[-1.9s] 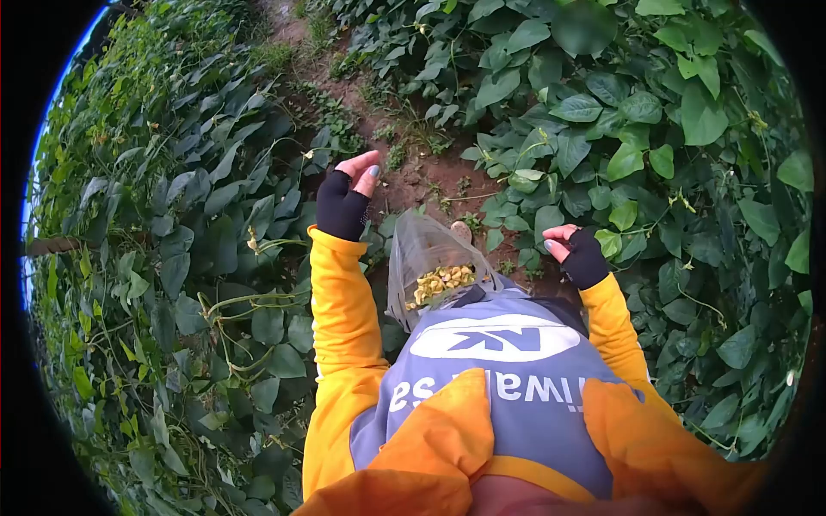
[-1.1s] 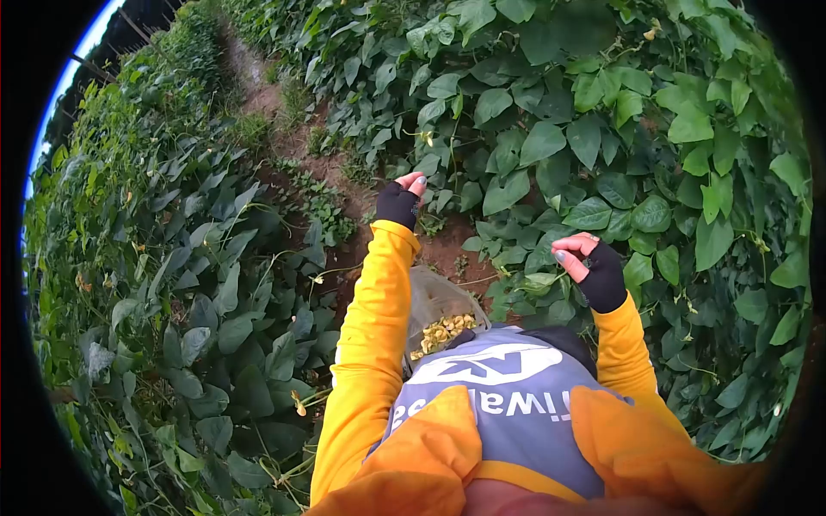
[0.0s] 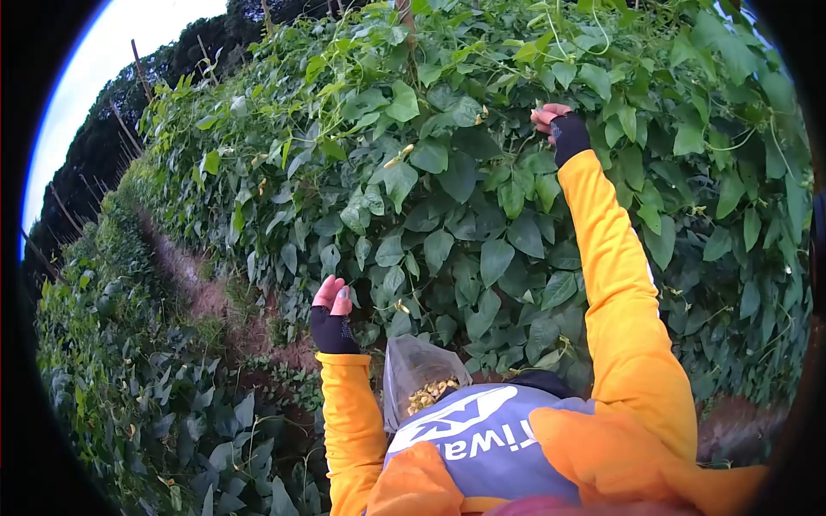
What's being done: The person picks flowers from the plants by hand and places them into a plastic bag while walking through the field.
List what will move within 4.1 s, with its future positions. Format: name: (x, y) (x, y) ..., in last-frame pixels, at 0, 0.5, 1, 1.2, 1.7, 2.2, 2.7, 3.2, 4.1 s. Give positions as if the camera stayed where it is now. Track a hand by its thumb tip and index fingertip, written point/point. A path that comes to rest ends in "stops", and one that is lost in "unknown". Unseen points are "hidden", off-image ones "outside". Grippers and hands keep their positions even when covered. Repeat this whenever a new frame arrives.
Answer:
clear plastic bag of flowers: (423, 378) (423, 378) (423, 378) (423, 378) (423, 378) (423, 378) (465, 380) (461, 382) (384, 360)
yellow bean flower: hidden hidden hidden (537, 112) (570, 165) (552, 203) hidden hidden hidden
yellow bean flower: (480, 116) (480, 116) (480, 116) (480, 116) (480, 116) (480, 116) (480, 116) (494, 102) hidden
left hand: (341, 291)/(332, 277) (395, 271)/(390, 254) (437, 295)/(434, 277) (463, 293)/(459, 274) (562, 183)/(553, 159) (550, 209)/(549, 195) (460, 396)/(460, 388) (454, 374)/(455, 360) (297, 241)/(296, 239)
right hand: (537, 110)/(543, 106) (461, 340)/(454, 328) (555, 118)/(552, 100) (553, 123)/(551, 109) (584, 167)/(580, 158) (588, 167)/(584, 150) (480, 135)/(490, 99) (498, 106)/(496, 97) (401, 381)/(392, 377)

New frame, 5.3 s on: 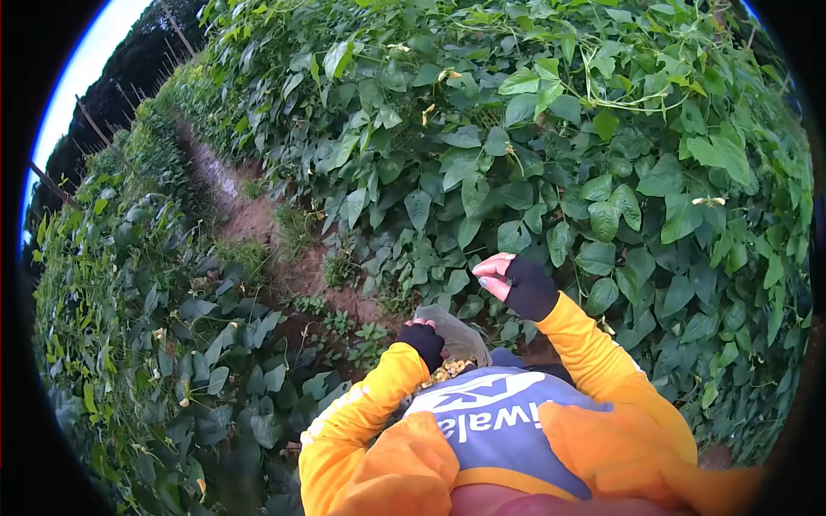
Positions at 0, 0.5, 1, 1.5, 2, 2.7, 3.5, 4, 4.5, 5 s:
clear plastic bag of flowers: (452, 343) (401, 339) (370, 290) (382, 220) (382, 220) (382, 220) (382, 220) (376, 217) (364, 207) (340, 199)
yellow bean flower: (427, 115) (427, 115) (427, 115) (427, 115) (427, 115) (427, 115) (412, 132) hidden hidden hidden
left hand: (445, 355)/(434, 346) (400, 355)/(400, 348) (368, 314)/(366, 311) (385, 135)/(385, 123) (410, 94)/(410, 89) (406, 110)/(403, 91) (410, 137)/(410, 127) (372, 235)/(380, 238) (379, 229)/(383, 226) (356, 202)/(359, 196)
right hand: (488, 280)/(481, 269) (427, 158)/(423, 150) (440, 89)/(466, 75) (434, 85)/(440, 79) (429, 94)/(433, 92) (437, 114)/(427, 98) (421, 127)/(421, 122) (429, 121)/(430, 118) (433, 117)/(433, 117) (433, 108)/(432, 104)

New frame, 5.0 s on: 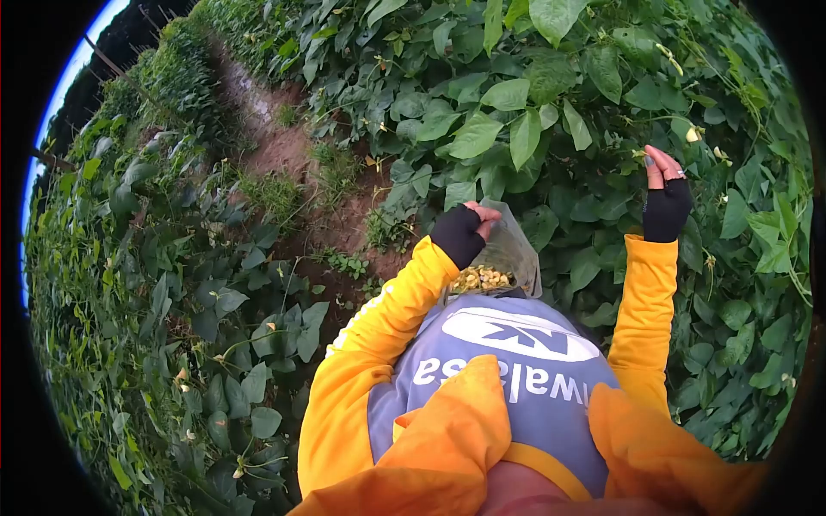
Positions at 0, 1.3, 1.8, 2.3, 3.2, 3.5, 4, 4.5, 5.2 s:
clear plastic bag of flowers: (496, 255) (327, 153) (327, 153) (327, 153) (327, 153) (371, 157) (356, 125) stops
left hand: (489, 230)/(495, 222) (385, 183)/(395, 171) (394, 163)/(399, 159) (381, 152)/(385, 151) (361, 147)/(365, 151) (370, 181)/(379, 185) (450, 47)/(465, 34) (505, 28)/(520, 22) (507, 40)/(517, 19)
right hand: (652, 158)/(651, 149) (411, 170)/(410, 162) (409, 164)/(410, 162) (417, 158)/(417, 156) (445, 169)/(440, 165) (448, 163)/(446, 162) (516, 34)/(525, 36) (517, 2)/(525, 9) (518, 37)/(529, 24)

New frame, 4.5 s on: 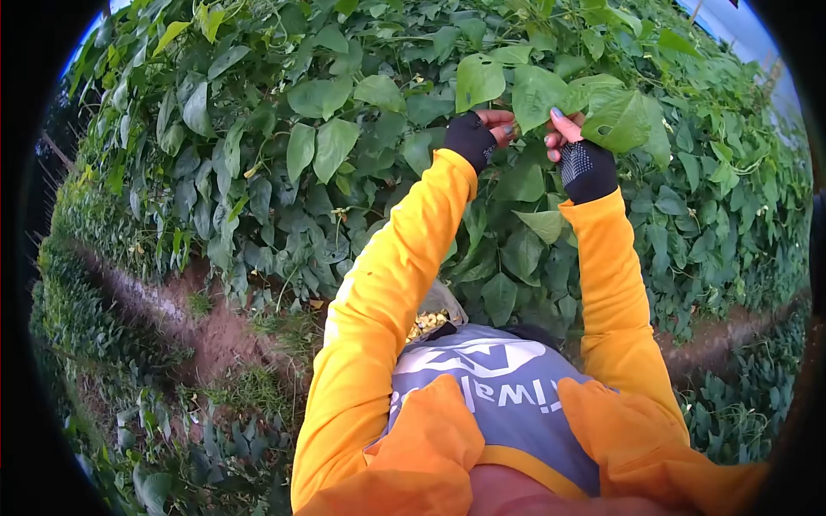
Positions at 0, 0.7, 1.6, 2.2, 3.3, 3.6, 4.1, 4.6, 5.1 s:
clear plastic bag of flowers: (436, 312) (436, 312) (399, 313) (346, 331) (302, 356) (302, 356) (302, 356) (303, 346) (304, 339)
left hand: (511, 130)/(508, 113) (519, 143)/(514, 114) (402, 271)/(405, 260) (371, 345)/(373, 340) (345, 216)/(348, 196) (345, 213)/(344, 201) (321, 277)/(323, 266) (325, 359)/(324, 353) (323, 350)/(329, 343)
right hand: (556, 113)/(556, 114) (521, 134)/(520, 114) (432, 317)/(427, 308) (420, 81)/(432, 81) (360, 355)/(345, 351) (359, 358)/(348, 351) (327, 322)/(317, 314) (293, 135)/(296, 124) (268, 120)/(283, 113)

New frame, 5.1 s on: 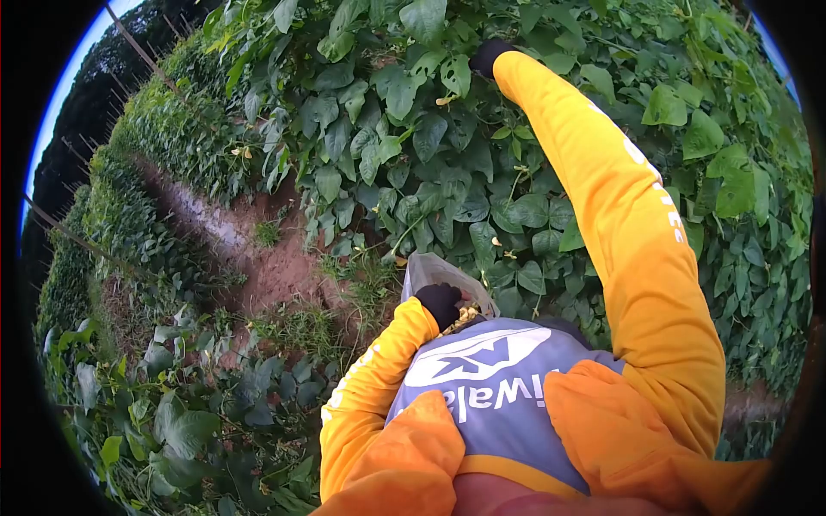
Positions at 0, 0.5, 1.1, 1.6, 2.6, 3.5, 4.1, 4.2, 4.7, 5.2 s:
clear plastic bag of flowers: (447, 289) (459, 281) (464, 279) (464, 279) (460, 278) (453, 252) stops
left hand: (460, 304)/(465, 299) (473, 295)/(475, 290) (444, 109)/(448, 103) (452, 70)/(462, 65) (451, 307)/(455, 302) (370, 259)/(370, 253) (375, 222)/(369, 206) (380, 217)/(375, 204) (375, 208)/(374, 199) (357, 207)/(360, 199)
right hand: (464, 62)/(476, 62) (462, 88)/(470, 90) (496, 102)/(490, 93) (515, 119)/(496, 106) (523, 240)/(521, 235) (478, 236)/(483, 243) (487, 233)/(492, 232) (492, 232)/(495, 231) (436, 253)/(441, 249) (371, 252)/(374, 247)

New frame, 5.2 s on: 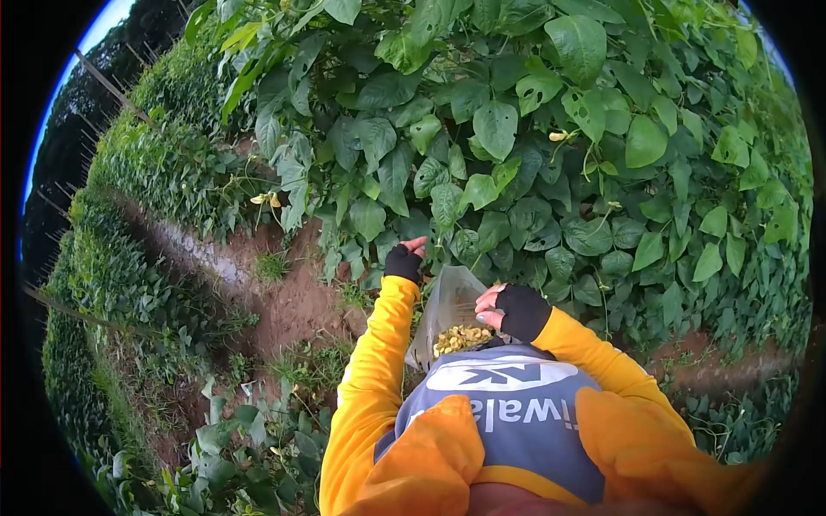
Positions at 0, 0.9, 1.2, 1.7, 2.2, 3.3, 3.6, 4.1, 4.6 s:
clear plastic bag of flowers: (454, 316) (411, 323) (375, 329) (376, 331) (376, 331) (392, 324) (406, 329) (412, 341) (428, 349)
left hand: (423, 250)/(423, 240) (414, 329)/(415, 320) (379, 331)/(378, 324) (338, 299)/(336, 288) (274, 205)/(273, 199) (399, 335)/(396, 323) (396, 334)/(396, 322) (366, 323)/(365, 316) (401, 298)/(400, 290)
right hand: (484, 317)/(483, 309) (460, 51)/(456, 43) (456, 38)/(458, 34) (450, 38)/(450, 34) (457, 47)/(452, 42) (449, 42)/(450, 40) (460, 44)/(462, 42) (424, 290)/(405, 285) (472, 309)/(464, 304)

